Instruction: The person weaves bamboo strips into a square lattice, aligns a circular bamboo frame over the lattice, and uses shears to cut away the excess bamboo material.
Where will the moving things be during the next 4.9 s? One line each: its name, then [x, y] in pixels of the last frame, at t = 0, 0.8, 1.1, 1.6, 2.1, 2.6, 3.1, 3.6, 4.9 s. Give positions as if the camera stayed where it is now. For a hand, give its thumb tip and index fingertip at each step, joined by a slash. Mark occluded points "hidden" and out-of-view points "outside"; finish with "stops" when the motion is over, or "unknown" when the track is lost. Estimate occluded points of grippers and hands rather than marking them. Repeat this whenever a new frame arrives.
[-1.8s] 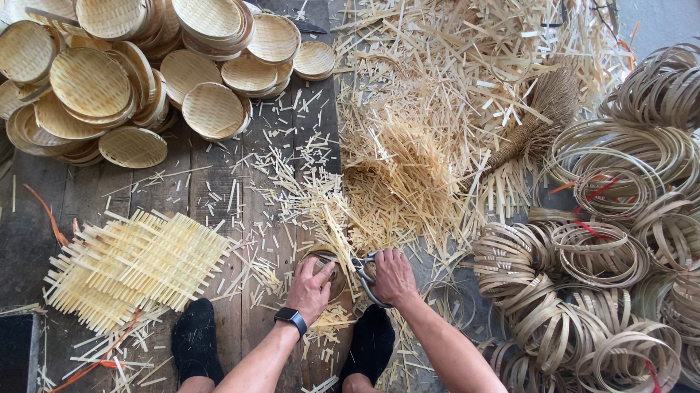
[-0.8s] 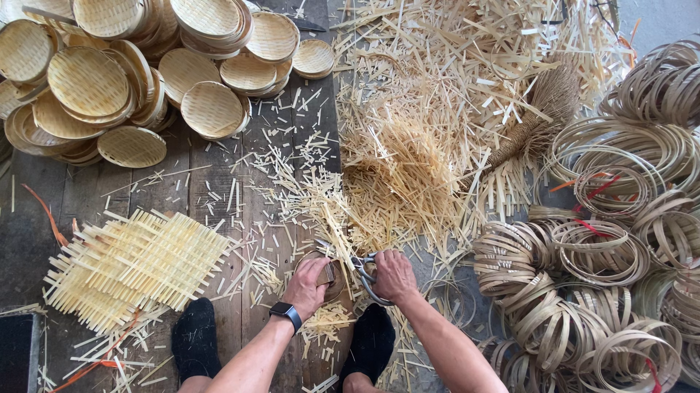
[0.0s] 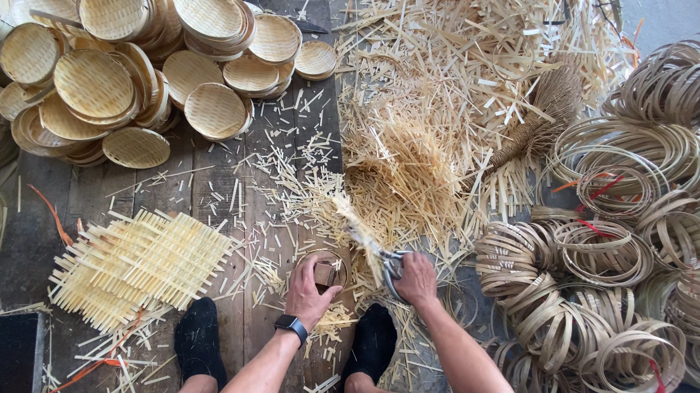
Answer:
metal shears: [387, 262] [410, 271] stops
wooden disc with block handle: [323, 274] [324, 284] [324, 284] [323, 283] [318, 291] [325, 287] [345, 285] [321, 282] hidden
small round woven bamboo tray: [323, 275] [323, 285] [322, 287] [322, 289] [317, 293] [308, 290] [95, 57] hidden hidden
woven bamboo lattice piece: [170, 258] [170, 258] [170, 258] [170, 258] [170, 258] [170, 258] [170, 258] [170, 258] [312, 283]
left hand: [337, 289]/[313, 254] [305, 272]/[301, 264] [309, 274]/[303, 269] [302, 277]/[297, 277] [302, 294]/[303, 291] [296, 266]/[300, 281] [144, 153]/[180, 162] [300, 277]/[299, 271] [299, 298]/[278, 278]
right hand: [394, 270]/[406, 267] [349, 270]/[349, 265] [342, 271]/[347, 271] [343, 283]/[346, 288] [340, 279]/[350, 284] [331, 289]/[331, 292] [359, 277]/[352, 283] [334, 278]/[328, 279] [337, 287]/[341, 284]

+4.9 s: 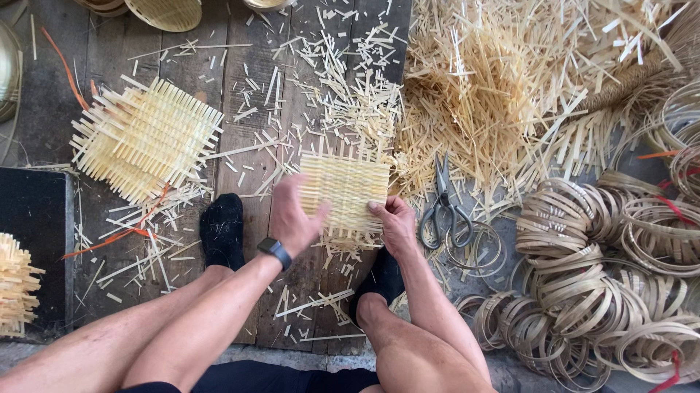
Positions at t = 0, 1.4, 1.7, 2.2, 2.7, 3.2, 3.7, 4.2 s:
thin bamboo ring: hidden [520, 233] [469, 218] [450, 222] [460, 232] [381, 255] [361, 242] [358, 204]
left hand: [329, 205]/[311, 180] [297, 175]/[281, 160] [402, 214]/[402, 202] [430, 209]/[436, 204] [425, 190]/[429, 191] [373, 177]/[371, 214] [331, 163]/[348, 200] [342, 166]/[343, 182]
right hand: [368, 202]/[372, 199] [484, 252]/[489, 253] [438, 247]/[437, 241] [437, 251]/[432, 249] [510, 245]/[488, 249] [379, 219]/[380, 204] [356, 202]/[355, 187] [386, 182]/[370, 191]

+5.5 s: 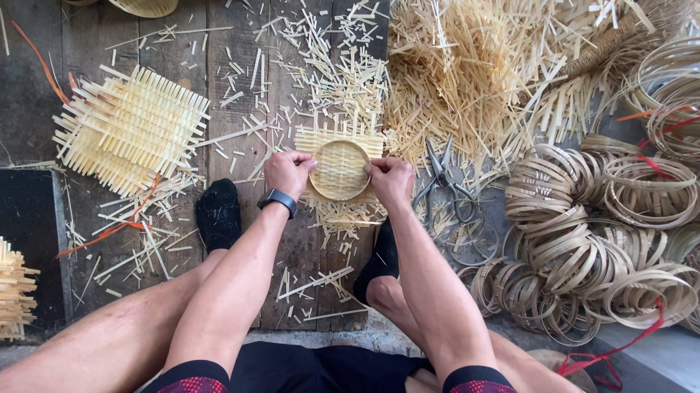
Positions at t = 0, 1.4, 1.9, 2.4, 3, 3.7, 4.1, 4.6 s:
metal shears: [443, 180] [443, 180] [443, 180] [443, 180] [443, 180] [443, 180] [425, 195] [398, 189]
wooden disc with block handle: hidden hidden hidden hidden hidden [331, 170] [342, 154] [347, 170]
woven bamboo lattice piece: [340, 166] [340, 166] [340, 166] [340, 166] [340, 166] [337, 172] [349, 151] [354, 165]
thin bamboo ring: [340, 170] [349, 178] [360, 178] [350, 173] [350, 167] hidden hidden hidden
left hand: [314, 163]/[310, 157] [324, 172]/[318, 170] [353, 151]/[364, 148] [357, 141]/[356, 141] [354, 139]/[353, 130] [338, 188]/[328, 159] [342, 165]/[356, 147] [357, 183]/[352, 159]
right hand: [368, 170]/[372, 166] [376, 182]/[380, 182] [344, 198]/[341, 211] [373, 172]/[367, 182] [404, 135]/[412, 149] [418, 220]/[452, 207] [420, 220]/[428, 213] [394, 205]/[417, 192]

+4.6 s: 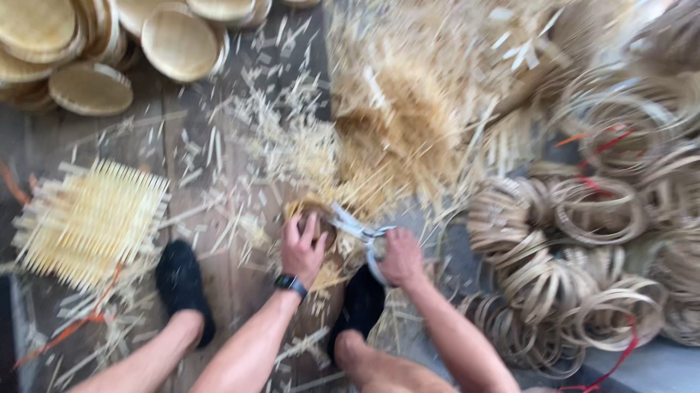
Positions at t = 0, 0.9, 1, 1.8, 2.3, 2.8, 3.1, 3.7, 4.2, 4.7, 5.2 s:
metal shears: [366, 235] [369, 230] [370, 234] [361, 226] [365, 229] [365, 232] [360, 231] [370, 233] [375, 229] [388, 222] [395, 210]
wooden disc with block handle: [312, 226] [320, 229] [319, 233] [314, 231] [309, 229] [307, 231] [309, 235] [311, 236] [315, 237] [317, 242] [324, 258]
woven bamboo lattice piece: [311, 224] [322, 228] [318, 232] [314, 232] [309, 230] [307, 232] [309, 235] [311, 236] [315, 237] [317, 241] [325, 256]
left hand: [324, 236]/[314, 214] [323, 239]/[333, 221] [322, 240]/[330, 220] [321, 243]/[319, 220] [322, 245]/[321, 222] [317, 248]/[315, 222] [321, 246]/[321, 223] [302, 247]/[322, 231] [311, 255]/[329, 234] [314, 253]/[325, 232] [315, 242]/[311, 236]
right hand: [365, 252]/[386, 235] [382, 240]/[394, 231] [389, 238]/[395, 231] [378, 239]/[390, 227] [381, 236]/[391, 231] [382, 235]/[390, 234] [375, 241]/[392, 233] [388, 237]/[398, 234] [381, 242]/[400, 238] [398, 234]/[413, 234] [346, 243]/[347, 244]

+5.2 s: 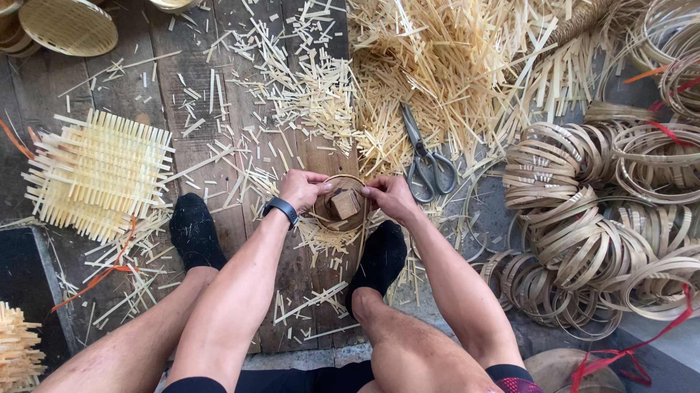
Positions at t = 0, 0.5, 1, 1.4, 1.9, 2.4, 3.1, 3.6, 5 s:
wooden disc with block handle: [341, 204] [340, 184] [334, 183] [338, 192] [359, 192] [335, 190] [318, 179] hidden hidden
woven bamboo lattice piece: [340, 203] [340, 190] [329, 187] [321, 184] [289, 189] outside stops
woven bamboo lattice piece: [113, 163] [113, 163] [113, 163] [113, 163] [113, 163] [113, 163] [109, 156] [296, 173] [306, 192]
left hand: [331, 188]/[327, 181] [316, 184]/[317, 181] [314, 197]/[316, 193] [323, 180]/[323, 170] [284, 152]/[285, 165] [324, 174]/[333, 187] [157, 187]/[142, 180] [282, 205]/[286, 196] [243, 159]/[223, 149]
right hand: [364, 190]/[365, 191] [363, 195]/[365, 199] [393, 185]/[394, 183] [324, 206]/[339, 191] [371, 194]/[366, 196] [355, 193]/[338, 184] [349, 191]/[344, 194] [366, 171]/[348, 176] [467, 233]/[472, 232]

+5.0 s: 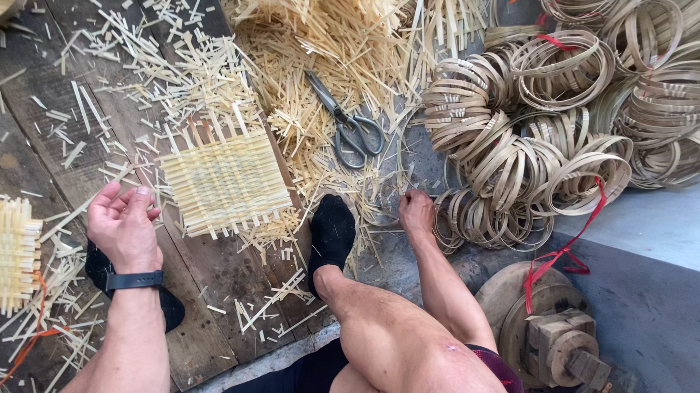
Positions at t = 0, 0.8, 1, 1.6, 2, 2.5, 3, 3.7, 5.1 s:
thin bamboo ring: [392, 196] [289, 250] [235, 191] [250, 214] [238, 195] [239, 191] stops
left hand: [143, 187]/[117, 182] [193, 167]/[237, 222] [177, 150]/[213, 179] [202, 176]/[208, 193] [194, 169]/[199, 187] [208, 191]/[203, 184] [209, 187]/[204, 184] [212, 190]/[205, 190] [236, 154]/[236, 156]
right hand: [403, 196]/[407, 193] [254, 224]/[254, 214] [250, 182]/[256, 148] [251, 153]/[276, 181] [259, 150]/[269, 178] [263, 177]/[266, 170] [270, 172]/[273, 168] [269, 176]/[272, 172] [254, 157]/[267, 167]

